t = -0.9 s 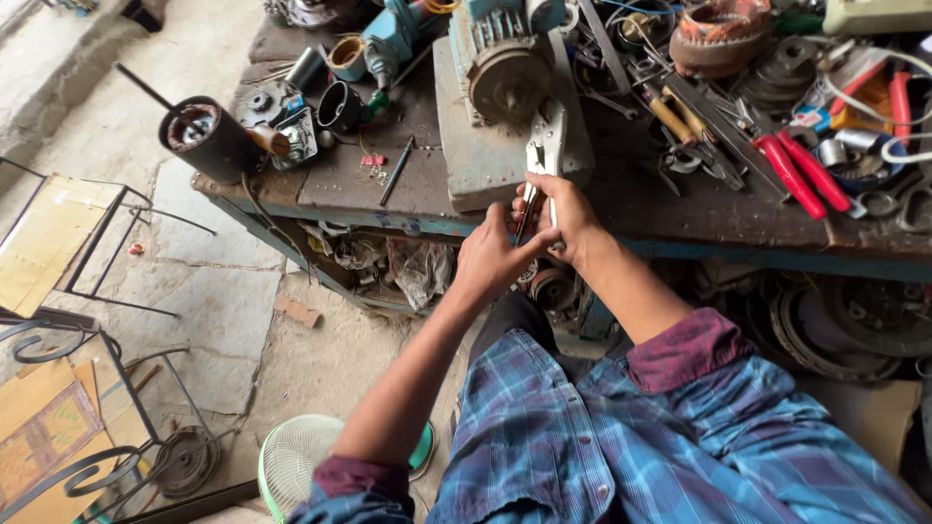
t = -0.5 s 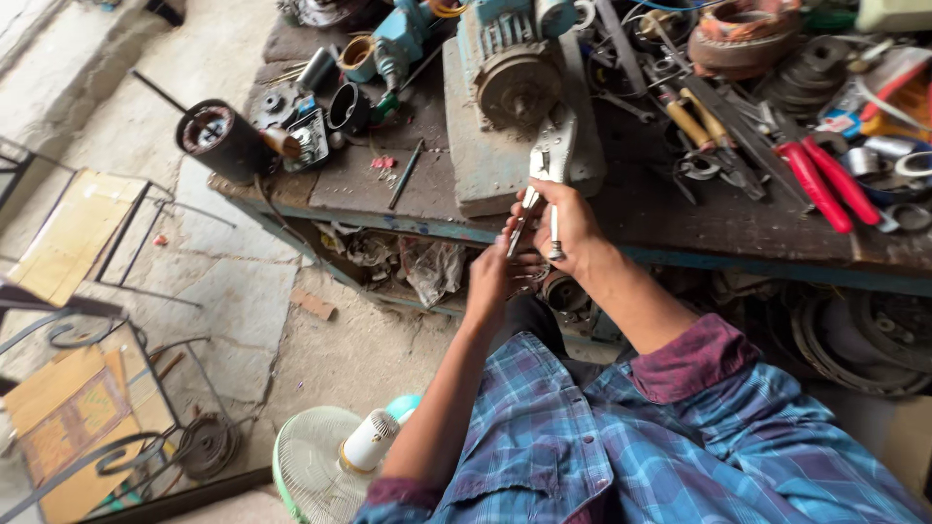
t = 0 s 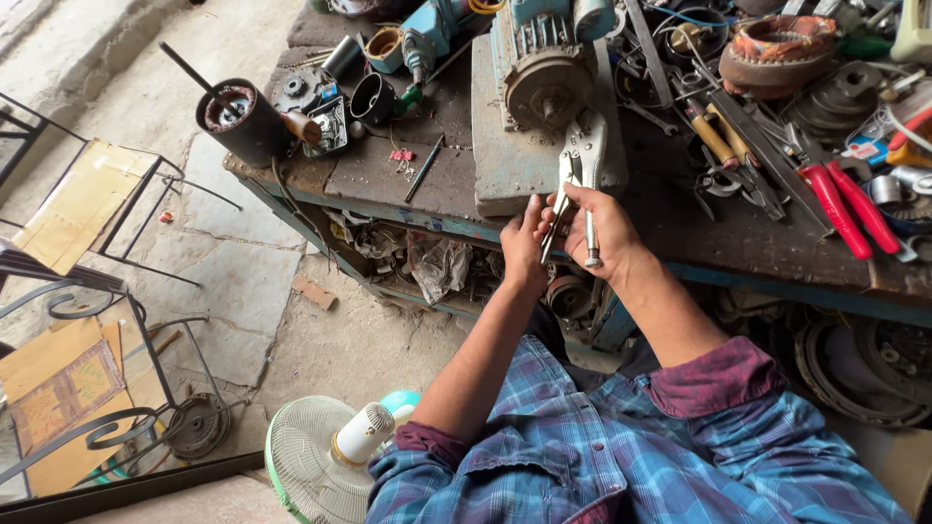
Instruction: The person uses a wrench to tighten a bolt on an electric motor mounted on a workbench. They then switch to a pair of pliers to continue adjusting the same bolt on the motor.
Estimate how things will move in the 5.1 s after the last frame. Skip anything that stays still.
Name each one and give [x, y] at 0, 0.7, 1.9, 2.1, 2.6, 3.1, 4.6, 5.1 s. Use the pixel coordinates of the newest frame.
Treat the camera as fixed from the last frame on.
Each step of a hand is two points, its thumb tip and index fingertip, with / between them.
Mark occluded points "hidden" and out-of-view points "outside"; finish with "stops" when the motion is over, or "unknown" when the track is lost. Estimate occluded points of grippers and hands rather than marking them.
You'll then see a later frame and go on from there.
left hand: [533, 196]/[547, 202] [501, 208]/[484, 208] [467, 182]/[468, 185] [466, 178]/[466, 176] [566, 261]/[522, 221] [596, 263]/[528, 208] [533, 236]/[525, 235] [515, 233]/[511, 232]
right hand: [570, 183]/[551, 197] [575, 180]/[556, 196] [570, 194]/[548, 208] [569, 193]/[548, 209] [562, 199]/[540, 205] [558, 193]/[535, 197] [563, 214]/[527, 201] [553, 210]/[526, 199]

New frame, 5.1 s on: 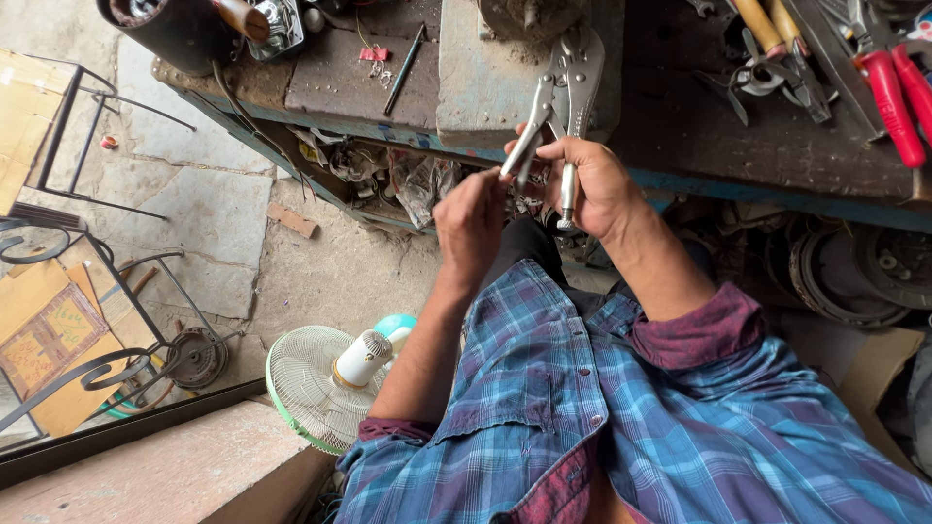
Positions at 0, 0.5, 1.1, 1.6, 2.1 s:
left hand: [504, 177]/[499, 175] [509, 185]/[500, 181] [596, 202]/[504, 134] [581, 221]/[504, 200] [579, 215]/[515, 200]
right hand: [547, 147]/[516, 134] [544, 129]/[517, 129] [540, 129]/[519, 131] [541, 115]/[526, 130] [546, 115]/[531, 133]

